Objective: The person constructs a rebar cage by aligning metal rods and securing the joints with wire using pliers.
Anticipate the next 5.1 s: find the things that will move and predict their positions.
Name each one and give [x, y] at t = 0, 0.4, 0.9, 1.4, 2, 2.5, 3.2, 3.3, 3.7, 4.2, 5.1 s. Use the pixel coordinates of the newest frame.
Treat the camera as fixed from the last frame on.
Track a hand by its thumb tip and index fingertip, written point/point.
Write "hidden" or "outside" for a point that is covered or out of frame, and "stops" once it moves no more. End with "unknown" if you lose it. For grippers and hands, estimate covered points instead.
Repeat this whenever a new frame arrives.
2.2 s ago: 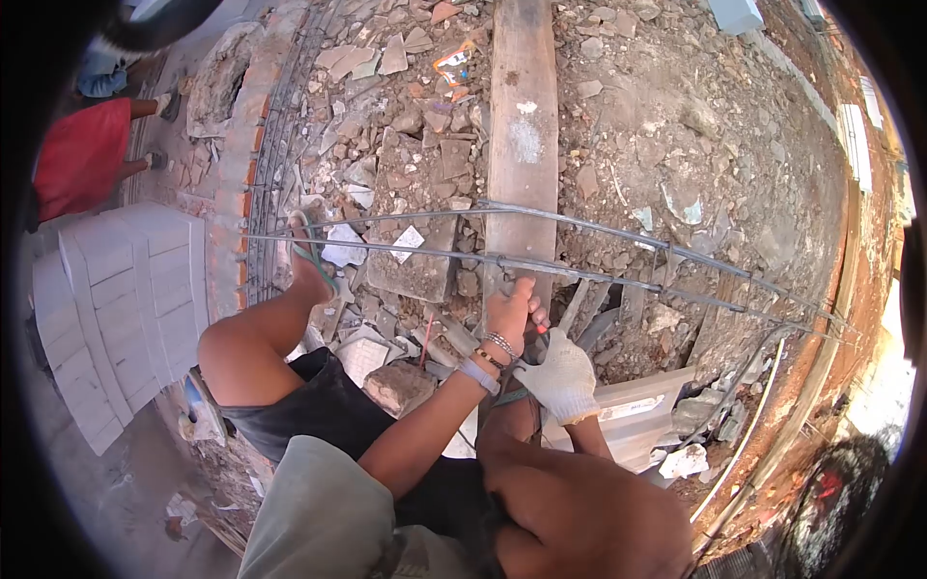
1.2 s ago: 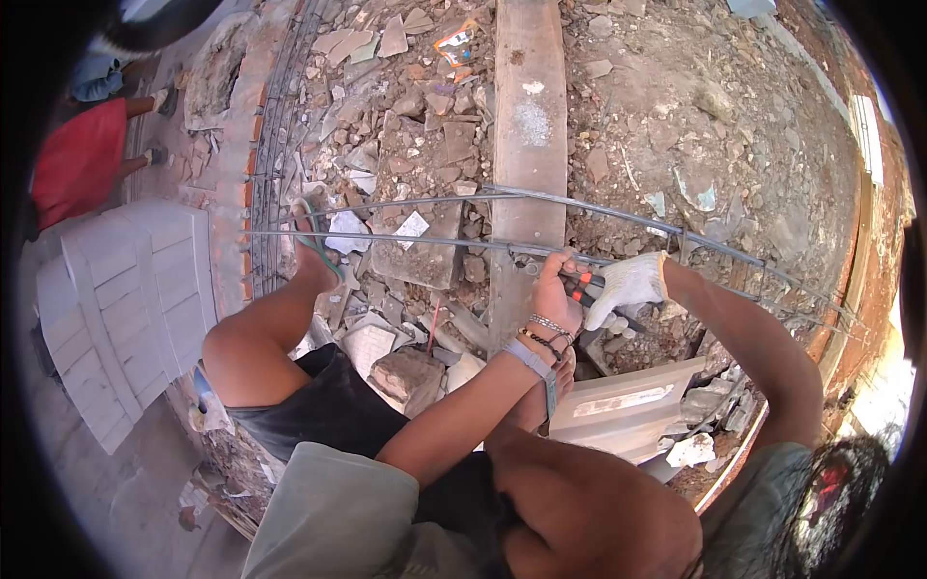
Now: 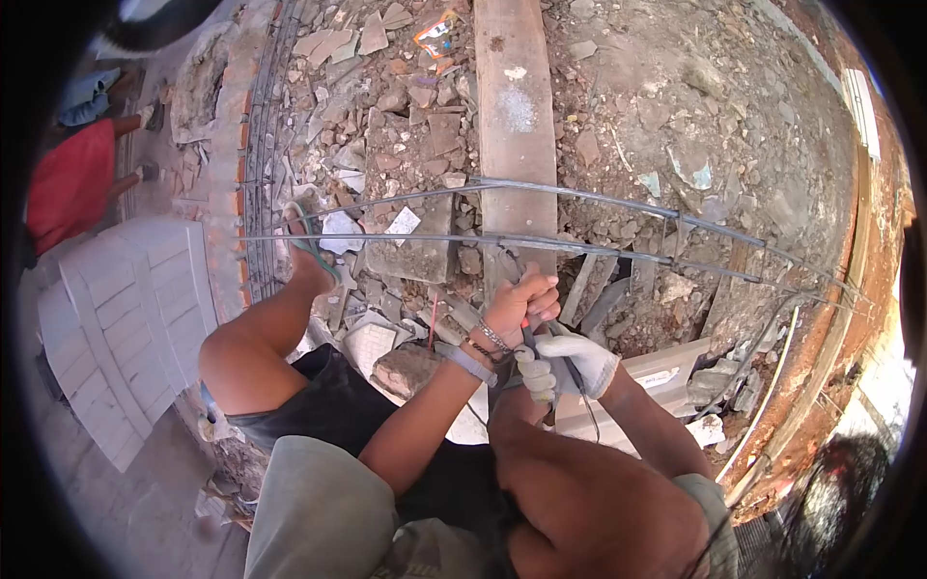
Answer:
pliers with black and orange handles: [533, 318] [533, 317] [525, 306] [525, 305] [529, 307] [524, 307] [526, 309] [524, 308] [517, 303] stops
left hand: [550, 278]/[525, 288] [530, 269]/[532, 288] [494, 261]/[528, 283] [490, 246]/[503, 281] [485, 262]/[500, 269] [496, 275]/[482, 268] [500, 288]/[480, 282] [500, 286]/[479, 280] [485, 276]/[469, 269] [486, 277]/[466, 272] [487, 292]/[463, 281]
right hand: [541, 344]/[521, 339] [527, 347]/[527, 354] [552, 328]/[532, 317] [545, 320]/[526, 311] [553, 318]/[533, 324] [550, 317]/[533, 331] [555, 317]/[537, 332] [552, 315]/[535, 331] [541, 312]/[527, 326] [542, 311]/[521, 322] [537, 336]/[528, 313]

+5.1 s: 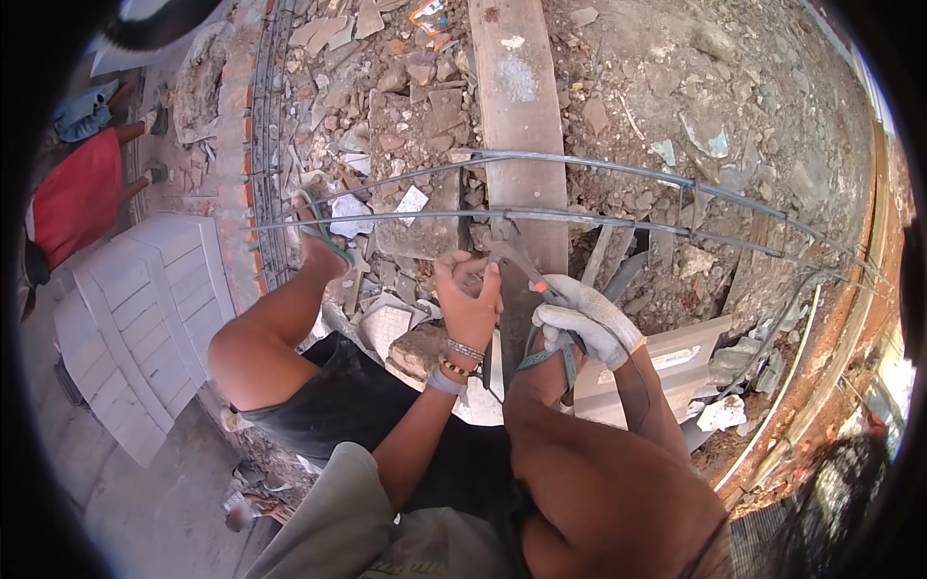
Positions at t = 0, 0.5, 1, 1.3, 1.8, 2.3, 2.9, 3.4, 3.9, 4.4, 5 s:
pliers with black and orange handles: [521, 278] [532, 270] [534, 273] [525, 288] [526, 289] [518, 274] [518, 283] [537, 278] [540, 276] [532, 293] [533, 290]
left hand: [494, 268]/[469, 257] [507, 258]/[477, 248] [517, 258]/[486, 251] [510, 257]/[483, 248] [515, 258]/[504, 253] [545, 252]/[524, 262] [539, 275]/[523, 260] [556, 264]/[538, 252] [560, 261]/[539, 249] [544, 273]/[526, 255] [545, 267]/[551, 272]
right hand: [546, 313]/[538, 289] [557, 299]/[550, 281] [549, 300]/[546, 277] [530, 308]/[528, 289] [516, 323]/[506, 320] [493, 317]/[506, 299] [494, 330]/[509, 306] [531, 329]/[547, 294] [539, 331]/[554, 295] [541, 320]/[522, 314] [527, 346]/[525, 343]

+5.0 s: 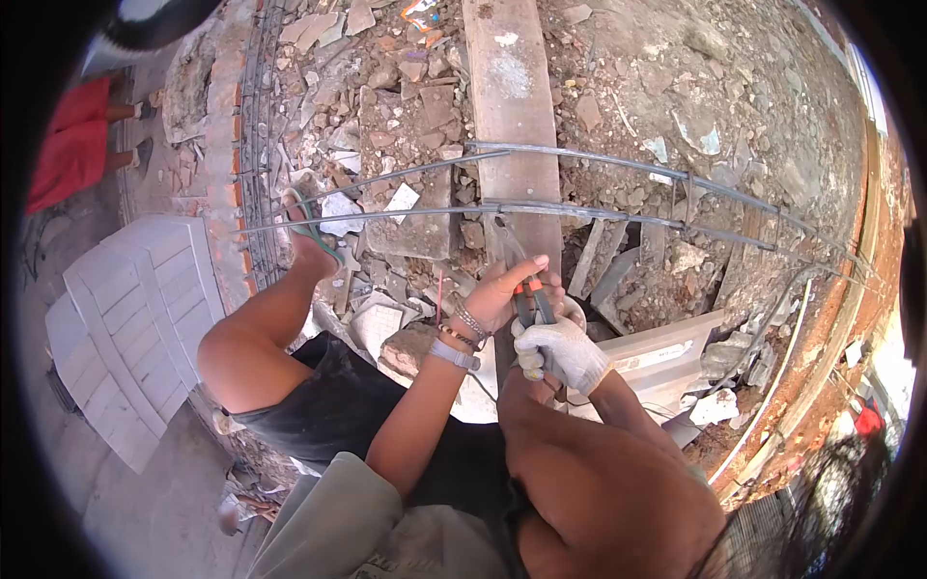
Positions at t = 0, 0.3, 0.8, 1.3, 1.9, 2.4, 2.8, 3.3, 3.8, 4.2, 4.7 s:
pliers with black and orange handles: [527, 287] [523, 266] [546, 269] [553, 266] [532, 282] [529, 285] [519, 285] [595, 332] [664, 381] [649, 384] [650, 383]
left hand: [540, 264]/[545, 269] [556, 256]/[542, 269] [555, 244]/[550, 253] [559, 238]/[558, 256] [545, 236]/[541, 262] [535, 235]/[529, 267] [530, 242]/[515, 272] [595, 293]/[588, 302] [499, 218]/[498, 200] [494, 218]/[496, 203] [469, 213]/[446, 207]
right hand: [522, 343]/[519, 340] [520, 328]/[527, 319] [561, 323]/[565, 326] [564, 315]/[571, 302] [551, 320]/[532, 307] [544, 320]/[533, 320] [500, 338]/[501, 345] [592, 360]/[585, 359] [639, 399]/[653, 393] [619, 398]/[643, 395] [624, 404]/[635, 398]

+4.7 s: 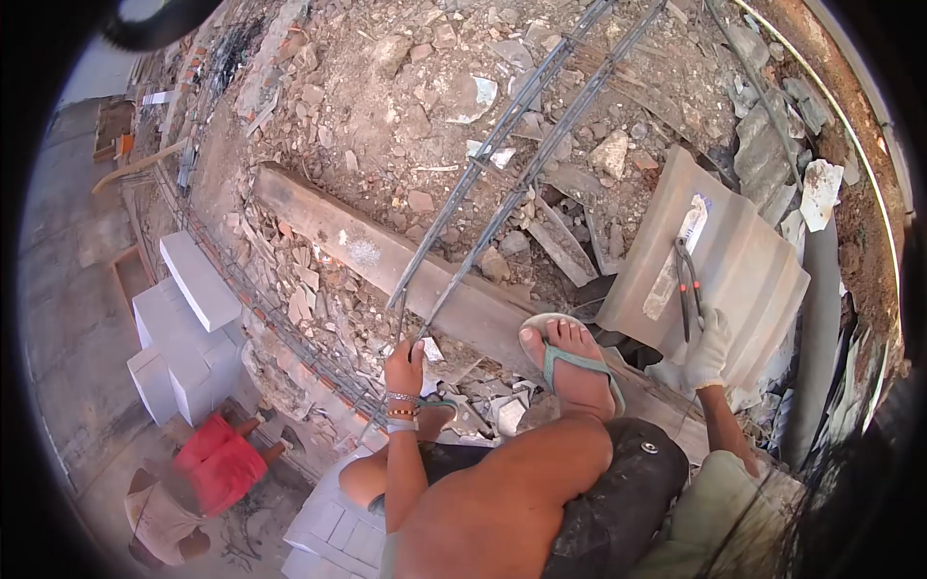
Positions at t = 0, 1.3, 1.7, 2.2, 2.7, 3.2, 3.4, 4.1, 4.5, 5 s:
pliers with black and orange handles: [688, 287] [670, 294] stops
short steel rebar rod: [398, 327] [402, 344] [424, 351] [424, 351] [422, 365] [446, 373] [458, 348] [459, 323] [439, 331] [432, 316]
left hand: [421, 341]/[415, 346] [384, 363]/[400, 345] [399, 374]/[404, 360] [390, 360]/[397, 345] [409, 374]/[414, 365] [430, 386]/[437, 374] [414, 399]/[420, 385] [407, 405]/[406, 394] [391, 414]/[393, 404] [386, 386]/[389, 381]
right hand: [698, 321]/[704, 305] [696, 294]/[707, 298] [658, 258]/[669, 227] [487, 309]/[485, 291] [451, 346]/[458, 328] [466, 332]/[464, 339] [493, 279]/[486, 294] [498, 230]/[494, 233] [495, 222]/[489, 225] [504, 215]/[494, 217]

